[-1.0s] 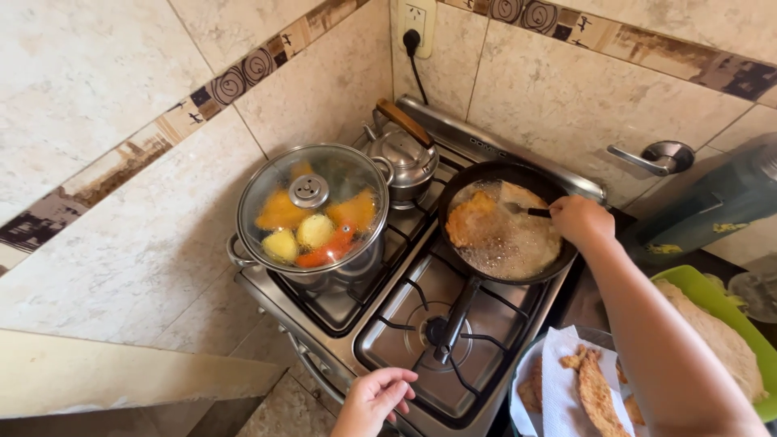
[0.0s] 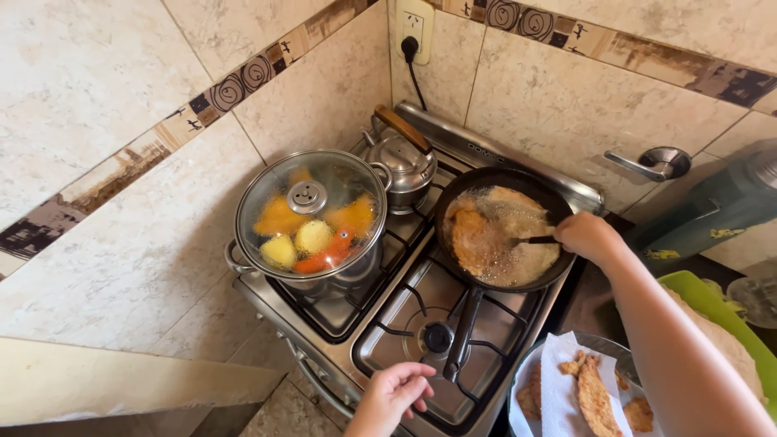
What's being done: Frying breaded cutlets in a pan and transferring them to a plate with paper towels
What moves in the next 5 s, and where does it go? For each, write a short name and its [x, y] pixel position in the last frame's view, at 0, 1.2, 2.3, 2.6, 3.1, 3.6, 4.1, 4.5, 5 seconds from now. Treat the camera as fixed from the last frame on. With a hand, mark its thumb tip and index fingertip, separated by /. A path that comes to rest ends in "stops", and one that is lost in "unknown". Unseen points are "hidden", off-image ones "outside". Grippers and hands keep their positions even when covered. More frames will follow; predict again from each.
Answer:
black-handled metal fork: [537, 239] [527, 242] [560, 250] [545, 248] [519, 251] [528, 258] [555, 263] [562, 271] outside
left hand: [424, 382]/[435, 376] [425, 383]/[436, 379] [429, 384]/[440, 380] [423, 388]/[436, 383] [422, 393]/[433, 386] [413, 396]/[424, 388] [414, 403]/[425, 397] [398, 403]/[410, 397] [387, 411]/[400, 409]
right hand: [561, 234]/[561, 242] [545, 248]/[542, 252] [579, 265]/[575, 272] [568, 265]/[564, 271] [540, 257]/[533, 257] [551, 279]/[546, 280] [573, 283]/[566, 290] [576, 288]/[570, 292] outside

